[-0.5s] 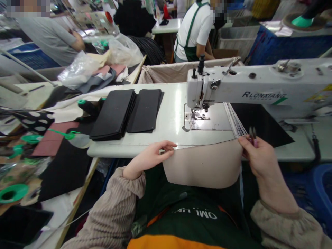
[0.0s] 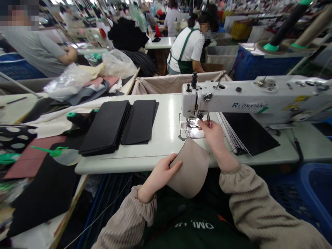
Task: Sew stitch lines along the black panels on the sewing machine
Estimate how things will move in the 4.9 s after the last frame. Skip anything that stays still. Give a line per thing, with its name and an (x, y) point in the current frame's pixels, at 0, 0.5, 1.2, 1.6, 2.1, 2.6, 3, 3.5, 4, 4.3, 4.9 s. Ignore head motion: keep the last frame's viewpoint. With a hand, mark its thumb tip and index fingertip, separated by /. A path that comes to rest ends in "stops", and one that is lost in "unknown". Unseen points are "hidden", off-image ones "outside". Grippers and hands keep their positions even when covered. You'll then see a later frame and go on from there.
beige panel with black reverse: (190, 168) (186, 167) (196, 170) (197, 193) (199, 191) (198, 175) (200, 185) (202, 190) (198, 180) (199, 184) (201, 187)
pink thread snips: (209, 122) (210, 133) (210, 152) (211, 157) (217, 153) (216, 153) (216, 155) (217, 155) (217, 155) (216, 155) (219, 163)
left hand: (182, 161)/(183, 161) (180, 160)/(182, 151) (193, 168)/(199, 156) (197, 165)/(200, 163) (197, 163)/(198, 161) (198, 167)/(202, 158) (199, 166)/(201, 163) (198, 164)/(199, 163) (196, 167)/(200, 159) (199, 167)/(200, 165) (193, 159)/(194, 158)

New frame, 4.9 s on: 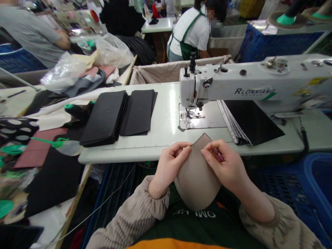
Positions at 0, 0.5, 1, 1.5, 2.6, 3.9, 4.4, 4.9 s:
beige panel with black reverse: (198, 176) (198, 179) (198, 180) (200, 181) (194, 175) (121, 203) (129, 221) outside
pink thread snips: (217, 153) (215, 155) (210, 155) (205, 151) (225, 129) (207, 125) (212, 130) (212, 130)
small grey drawer: hidden hidden hidden hidden hidden (119, 166) (118, 175) (118, 175)
left hand: (190, 149)/(191, 148) (192, 151)/(193, 150) (195, 156)/(197, 153) (193, 150)/(195, 150) (178, 150)/(182, 151) (111, 174)/(118, 174) (105, 196)/(117, 192) (110, 227)/(112, 226)
right hand: (206, 152)/(208, 152) (201, 155)/(204, 149) (202, 155)/(203, 155) (203, 157)/(206, 155) (223, 133)/(223, 135) (208, 128)/(207, 120) (113, 182)/(117, 180) (114, 183)/(117, 178)

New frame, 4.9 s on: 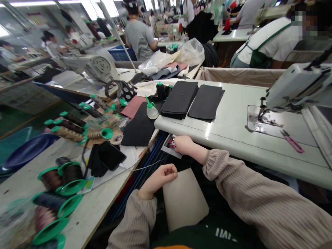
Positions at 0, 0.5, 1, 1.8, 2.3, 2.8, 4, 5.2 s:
beige panel with black reverse: (184, 201) (215, 178) (239, 165) (248, 170) (246, 175) (247, 172) (244, 180) hidden
red lighter: (172, 142) (232, 146) (272, 156) (258, 163) (256, 161) (264, 162) (270, 155) (260, 141)
left hand: (180, 175)/(176, 177) (204, 160)/(203, 159) (228, 152)/(227, 152) (245, 160)/(247, 157) (246, 162)/(247, 158) (244, 160)/(245, 154) (244, 160)/(243, 155) (184, 75)/(181, 76)
right hand: (175, 148)/(177, 146) (232, 146)/(231, 146) (268, 160)/(259, 156) (256, 152)/(254, 171) (256, 152)/(252, 170) (266, 151)/(253, 162) (259, 152)/(259, 164) (248, 139)/(246, 142)

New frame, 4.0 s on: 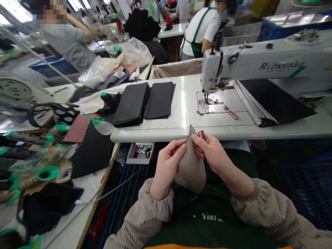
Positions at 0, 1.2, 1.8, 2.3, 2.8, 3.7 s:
pink thread snips: (231, 112) (231, 112) (231, 112) (231, 112) (233, 108) (237, 148)
red lighter: (201, 136) (202, 125) (135, 152) hidden hidden hidden
small grey drawer: (141, 153) (141, 153) (135, 158) hidden hidden hidden
black panel: (276, 101) (276, 101) (276, 101) (276, 101) (276, 101) (245, 116)
left hand: (186, 147)/(188, 142) (117, 80)/(117, 83) (117, 153)/(115, 146) (144, 137)/(139, 129) (171, 116)/(169, 104) (231, 109)/(223, 102)
right hand: (194, 136)/(200, 145) (193, 125)/(195, 128) (140, 153)/(137, 149) (209, 116)/(206, 110) (238, 112)/(236, 113) (237, 141)/(232, 145)

